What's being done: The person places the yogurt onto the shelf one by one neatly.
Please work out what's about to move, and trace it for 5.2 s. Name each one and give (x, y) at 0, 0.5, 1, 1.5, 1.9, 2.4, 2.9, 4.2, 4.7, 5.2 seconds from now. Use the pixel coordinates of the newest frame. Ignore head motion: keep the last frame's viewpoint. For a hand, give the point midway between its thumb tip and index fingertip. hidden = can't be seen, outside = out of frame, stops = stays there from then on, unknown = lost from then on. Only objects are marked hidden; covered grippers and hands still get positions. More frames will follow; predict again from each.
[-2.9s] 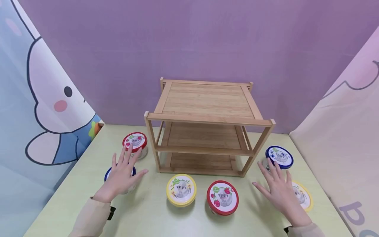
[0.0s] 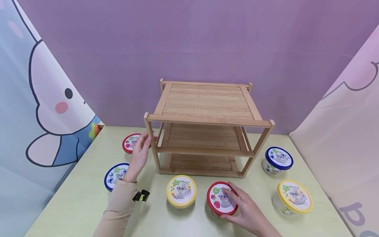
red-lidded strawberry yogurt tub: (222, 199) (222, 199) (222, 195) (222, 191) (223, 190) (223, 190) (223, 189) (223, 189) (222, 181) (223, 171)
right hand: (220, 203) (219, 203) (219, 198) (220, 193) (220, 192) (222, 190) (222, 191) (221, 190) (222, 181) (224, 170)

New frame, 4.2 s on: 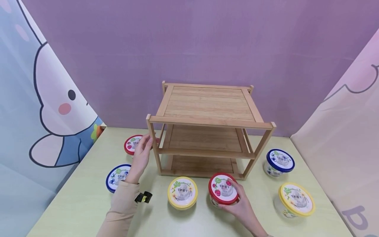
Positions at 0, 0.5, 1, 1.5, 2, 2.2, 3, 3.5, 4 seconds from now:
red-lidded strawberry yogurt tub: (224, 191) (224, 182) (224, 173) (219, 162) (214, 149) (212, 144) (197, 119) (187, 106) (181, 97)
right hand: (222, 192) (224, 183) (226, 172) (221, 162) (216, 148) (214, 142) (198, 113) (187, 97) (181, 87)

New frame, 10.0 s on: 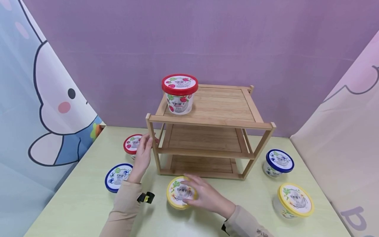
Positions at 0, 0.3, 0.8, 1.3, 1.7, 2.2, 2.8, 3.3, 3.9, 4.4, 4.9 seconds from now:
yellow-lidded yogurt tub: (182, 193) (182, 193) (182, 192) (182, 190) (182, 190) (182, 190) (182, 189) (183, 187) (191, 182) (199, 176) (208, 168)
right hand: (181, 193) (180, 196) (181, 195) (180, 195) (179, 195) (179, 193) (180, 192) (181, 190) (189, 185) (198, 178) (207, 168)

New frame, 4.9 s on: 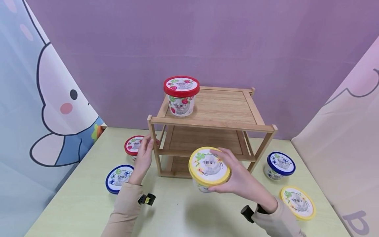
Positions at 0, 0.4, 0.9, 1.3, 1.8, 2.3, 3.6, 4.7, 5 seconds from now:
yellow-lidded yogurt tub: (209, 170) (217, 161) (228, 149) (237, 135) (245, 120) (248, 108) (245, 101) stops
right hand: (208, 170) (216, 160) (228, 147) (238, 132) (247, 114) (251, 99) (247, 91) stops

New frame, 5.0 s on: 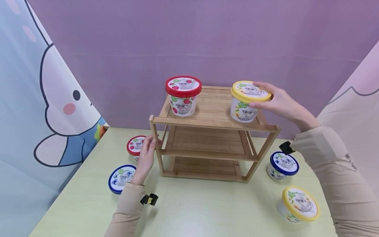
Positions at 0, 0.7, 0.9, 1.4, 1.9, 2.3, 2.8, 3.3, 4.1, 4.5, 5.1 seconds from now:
right hand: (252, 92) (257, 91) (261, 90) (274, 93) (288, 106) (291, 127) (292, 150) (289, 172) (293, 191) (295, 195) (298, 199)

